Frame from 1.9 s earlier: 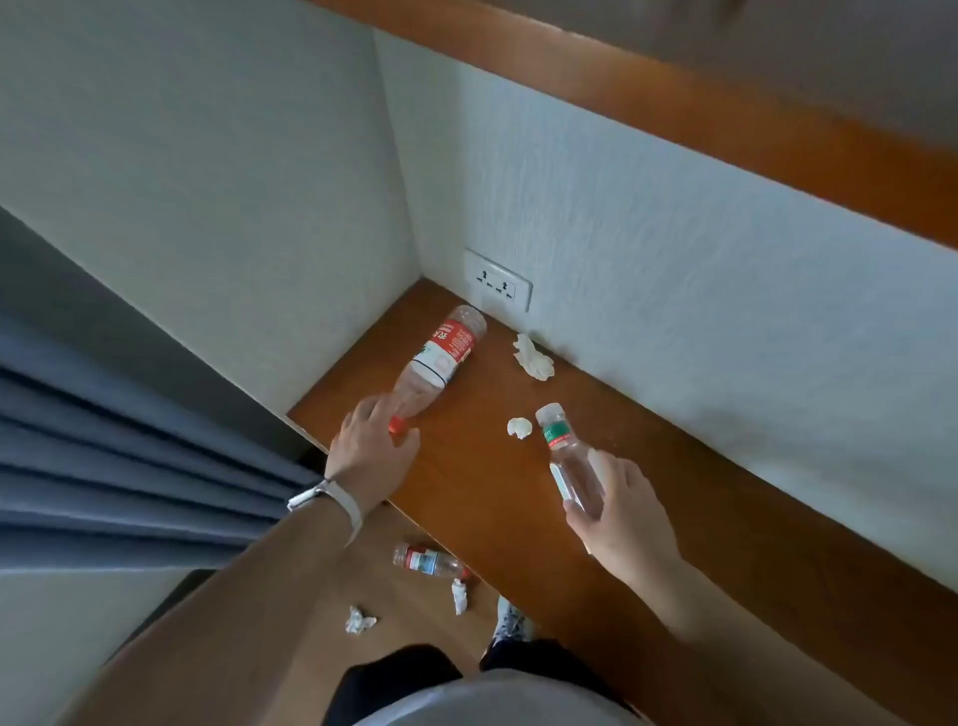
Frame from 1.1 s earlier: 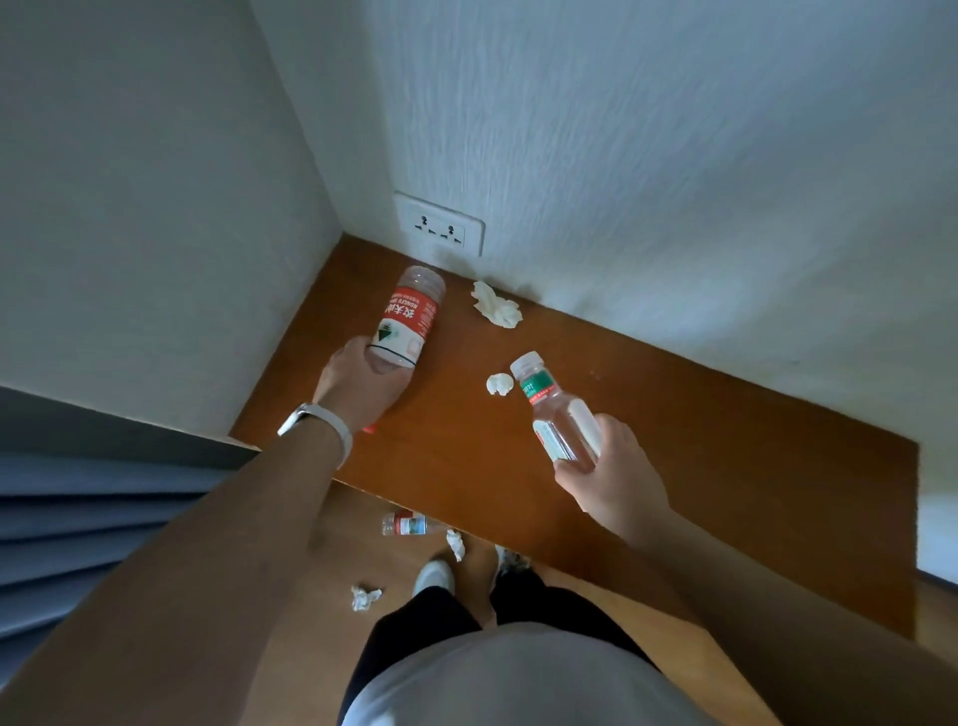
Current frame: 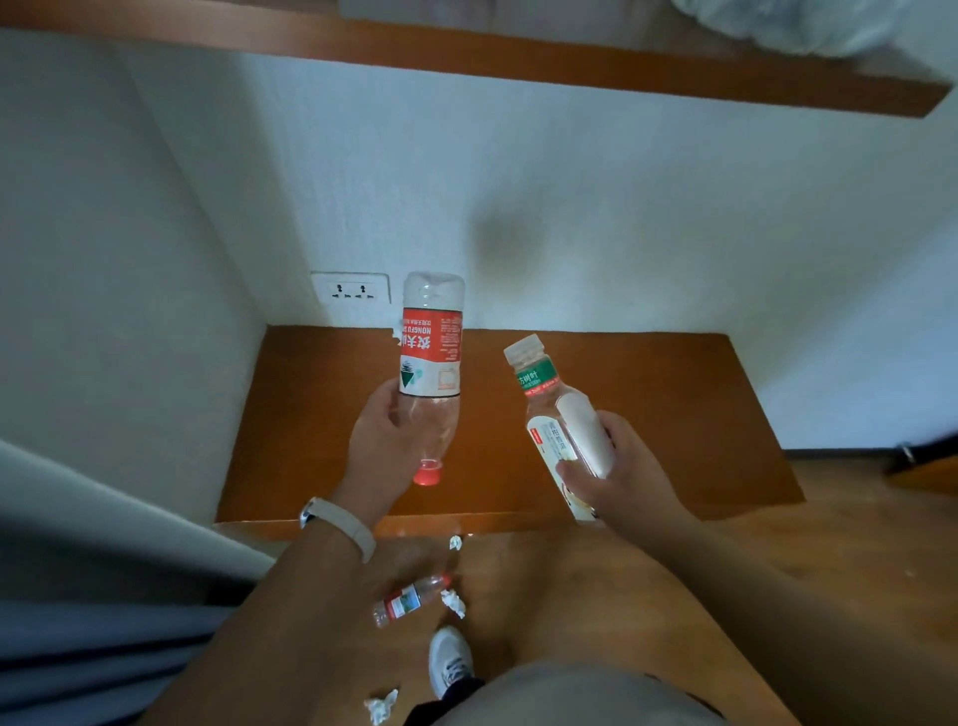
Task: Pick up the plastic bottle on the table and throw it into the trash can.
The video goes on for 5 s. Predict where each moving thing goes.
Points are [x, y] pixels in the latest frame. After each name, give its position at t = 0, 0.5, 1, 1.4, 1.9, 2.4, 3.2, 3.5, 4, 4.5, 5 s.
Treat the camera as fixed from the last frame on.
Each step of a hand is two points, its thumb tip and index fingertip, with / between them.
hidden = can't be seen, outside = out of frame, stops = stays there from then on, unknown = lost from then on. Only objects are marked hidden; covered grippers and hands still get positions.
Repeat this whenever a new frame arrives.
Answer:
clear water bottle with red label and red cap: [430, 377] [757, 469] outside outside outside outside outside outside outside outside outside
square tea bottle with green neck band and white cap: [566, 430] [843, 552] outside outside outside outside outside outside outside outside outside
left hand: [445, 399]/[420, 378] [768, 513]/[742, 463] outside outside outside outside outside outside outside outside outside
right hand: [553, 464]/[580, 425] [917, 629]/[945, 588] outside outside outside outside outside outside outside outside outside

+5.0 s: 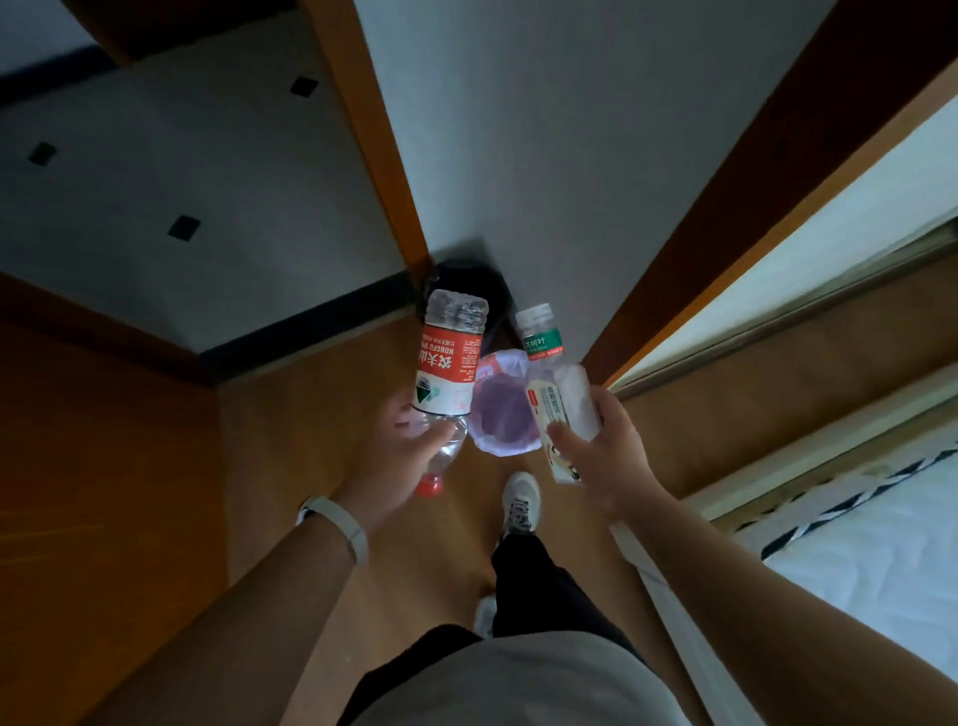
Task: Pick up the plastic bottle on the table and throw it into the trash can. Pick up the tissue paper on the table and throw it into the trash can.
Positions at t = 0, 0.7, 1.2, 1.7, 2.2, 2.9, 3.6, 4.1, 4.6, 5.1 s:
clear water bottle with red label and red cap: [445, 389] [465, 364] [495, 391] [489, 409] [489, 409] [489, 409] [489, 409] hidden hidden hidden
square tea bottle with green neck band and white cap: [558, 397] [536, 395] [534, 401] [509, 406] [509, 406] [509, 406] hidden hidden hidden hidden
left hand: [454, 429]/[435, 394] [468, 379]/[458, 365] [493, 405]/[484, 390] [481, 393]/[481, 378] [458, 348]/[467, 326] [456, 288]/[489, 248] outside unknown
right hand: [547, 423]/[571, 395] [516, 400]/[540, 383] [516, 405]/[541, 391] [517, 411]/[530, 394] [494, 356]/[512, 343] [521, 342]/[567, 306] unknown

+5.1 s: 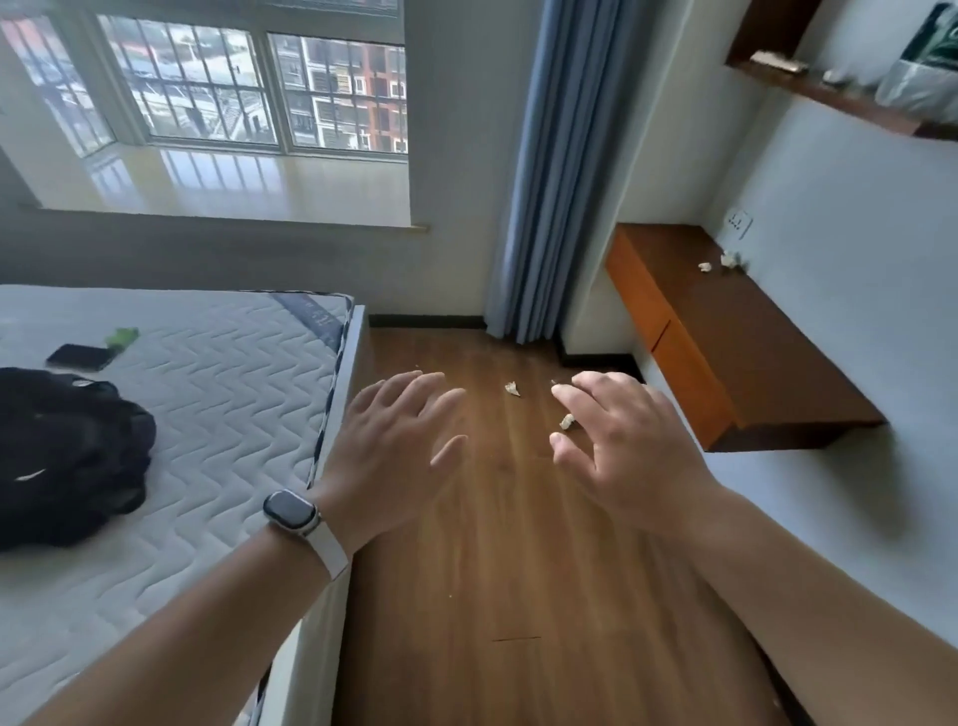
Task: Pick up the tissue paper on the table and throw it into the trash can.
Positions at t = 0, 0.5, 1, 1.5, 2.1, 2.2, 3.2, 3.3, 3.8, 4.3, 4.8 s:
small white tissue ball: [705, 268] [705, 268] [705, 268] [705, 268] [705, 268] [705, 268] [705, 268] [705, 268] [703, 270] [699, 242] [701, 209]
large crumpled white tissue: [730, 260] [730, 260] [730, 260] [730, 260] [730, 260] [730, 260] [730, 260] [730, 260] [725, 267] [730, 248] [738, 225]
left hand: [457, 439]/[452, 400] [587, 342]/[582, 313] [695, 277]/[687, 259] [685, 244]/[688, 227] [662, 193]/[667, 184] [666, 194]/[670, 187] [709, 250]/[712, 245] [708, 257]/[712, 252] [700, 266]/[706, 267] [701, 241]/[700, 241] [703, 211]/[704, 207]
right hand: [558, 434]/[561, 395] [659, 345]/[661, 324] [760, 281]/[757, 274] [751, 250]/[754, 250] [712, 202]/[721, 202] [714, 200]/[723, 201] [727, 249]/[732, 244] [724, 254]/[729, 247] [724, 266]/[726, 264] [727, 245]/[732, 243] [729, 220]/[738, 216]

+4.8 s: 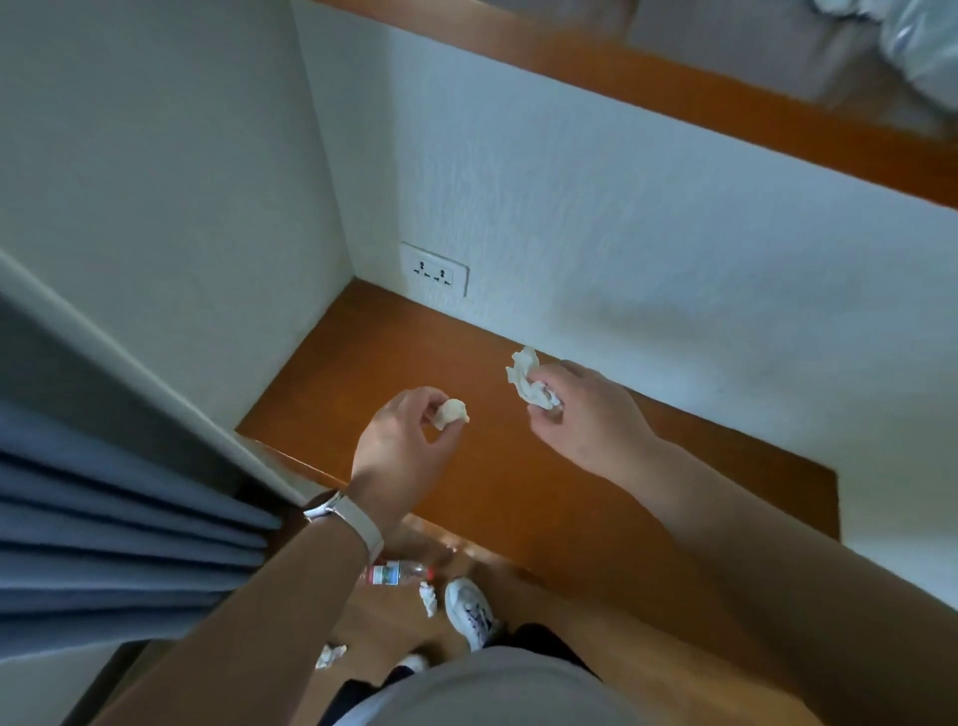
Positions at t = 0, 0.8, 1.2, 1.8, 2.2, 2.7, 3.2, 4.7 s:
small white tissue ball: [451, 412] [688, 582] outside hidden outside outside outside hidden
large crumpled white tissue: [531, 380] [808, 602] outside hidden hidden outside outside hidden
left hand: [462, 418]/[450, 402] [691, 598]/[691, 567] outside outside outside outside outside unknown
right hand: [533, 409]/[530, 378] [790, 652]/[816, 609] outside unknown

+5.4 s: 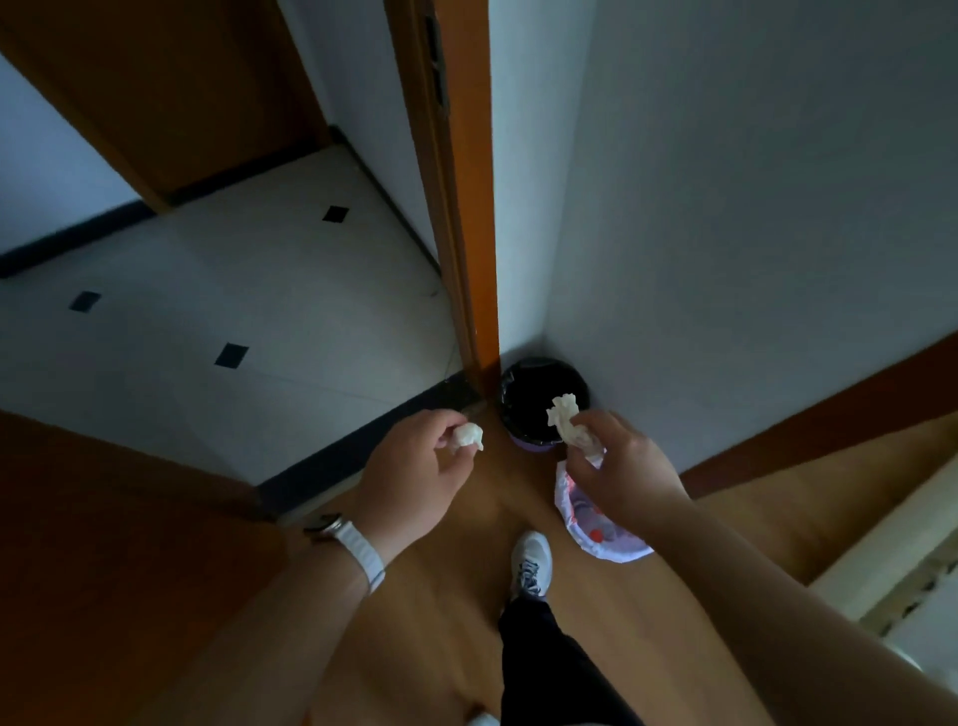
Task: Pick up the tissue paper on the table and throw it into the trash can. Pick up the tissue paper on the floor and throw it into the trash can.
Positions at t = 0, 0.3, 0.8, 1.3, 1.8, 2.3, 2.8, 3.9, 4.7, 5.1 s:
small white tissue ball: [467, 436] [510, 351] [516, 343] [522, 378] [528, 400] [533, 377] [533, 377] [533, 377] hidden hidden
large crumpled white tissue: [572, 424] [594, 355] [577, 350] [557, 383] [552, 400] [538, 399] [538, 399] [538, 399] hidden hidden
left hand: [473, 447]/[471, 429] [513, 360]/[511, 350] [517, 349]/[519, 346] [523, 381]/[524, 380] [529, 401]/[531, 392] [514, 373]/[516, 361] [538, 281]/[543, 264] [724, 218]/[772, 201] outside unknown
right hand: [575, 450]/[572, 427] [595, 378]/[593, 357] [578, 367]/[577, 353] [555, 394]/[559, 385] [554, 410]/[559, 401] [551, 373]/[562, 371] [593, 297]/[605, 295] [785, 253]/[854, 249] unknown

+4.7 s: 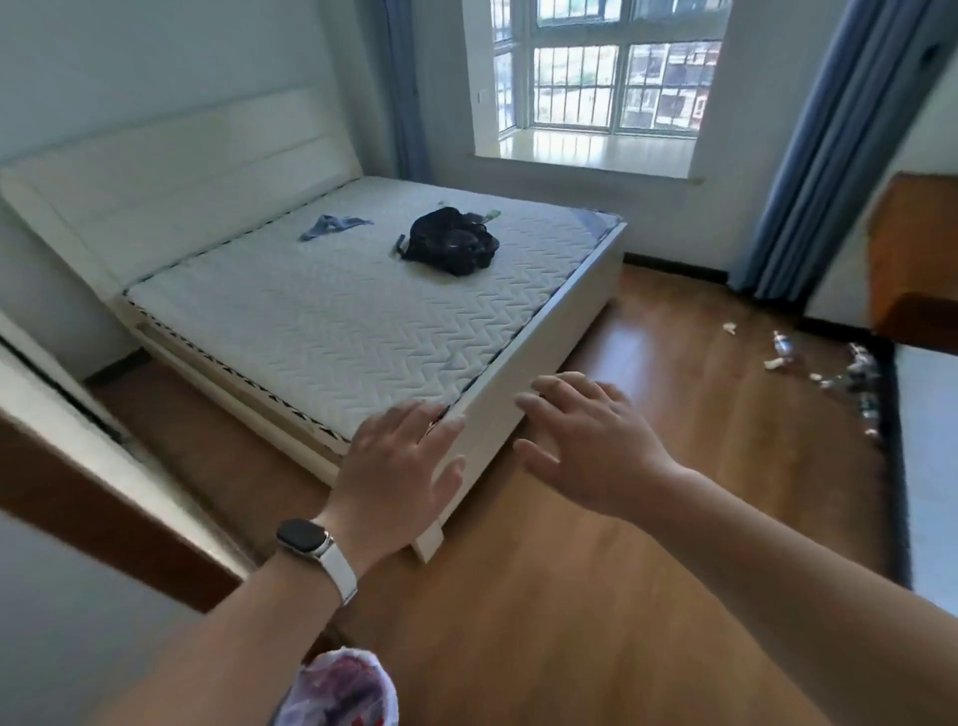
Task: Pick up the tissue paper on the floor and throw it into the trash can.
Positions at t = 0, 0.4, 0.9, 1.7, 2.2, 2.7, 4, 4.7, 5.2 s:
left hand: [457, 462]/[452, 426] [665, 399]/[661, 372] [715, 302]/[721, 290] [682, 213]/[688, 205] [721, 158]/[722, 152] [724, 149]/[727, 146] [774, 148]/[784, 143] [804, 197]/[811, 197] [771, 292]/[777, 293]
right hand: [521, 450]/[524, 403] [746, 403]/[756, 367] [787, 313]/[804, 302] [730, 214]/[743, 215] [762, 163]/[772, 158] [760, 152]/[769, 156] [805, 150]/[819, 154] [825, 210]/[833, 219] [795, 309]/[803, 317]

